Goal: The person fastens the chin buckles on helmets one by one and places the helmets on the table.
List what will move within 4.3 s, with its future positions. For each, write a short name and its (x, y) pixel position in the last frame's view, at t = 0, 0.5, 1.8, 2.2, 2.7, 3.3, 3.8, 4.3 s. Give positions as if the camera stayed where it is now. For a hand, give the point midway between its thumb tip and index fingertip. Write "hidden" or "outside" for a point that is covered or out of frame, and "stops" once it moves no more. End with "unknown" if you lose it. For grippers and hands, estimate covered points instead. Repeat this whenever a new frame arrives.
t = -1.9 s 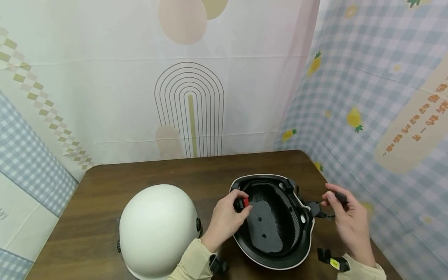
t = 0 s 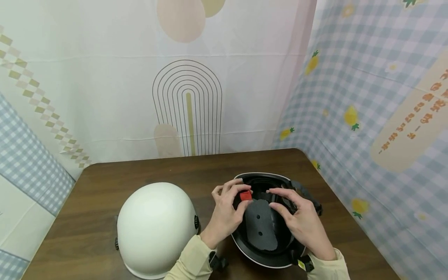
left hand: (253, 195) (257, 197) (261, 200) (262, 201) (262, 201) (261, 205) (237, 189) (234, 191)
right hand: (271, 197) (266, 198) (265, 200) (264, 201) (263, 201) (259, 215) (242, 229) (235, 235)

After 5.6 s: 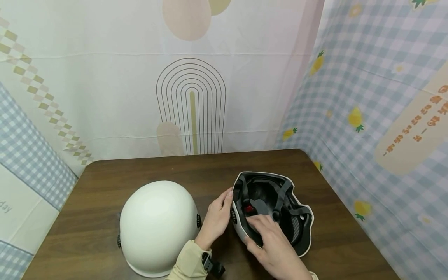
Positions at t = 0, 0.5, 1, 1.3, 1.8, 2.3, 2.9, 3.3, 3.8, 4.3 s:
white helmet with black chin strap: (271, 215) (270, 215) (265, 214) (260, 215) (258, 215) (257, 215) (258, 214) (260, 213) (262, 214) (265, 214)
right hand: (245, 229) (251, 225) (259, 220) (265, 216) (271, 207) (273, 204) (277, 200) (282, 196) (291, 191) (298, 189)

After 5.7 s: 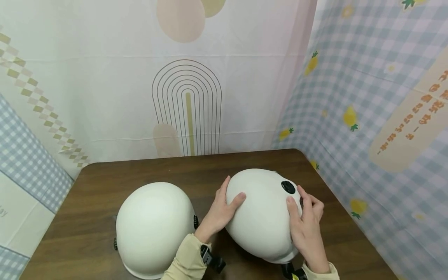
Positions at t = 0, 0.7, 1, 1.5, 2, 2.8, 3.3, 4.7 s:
right hand: (294, 191) (281, 193) (279, 194) unknown

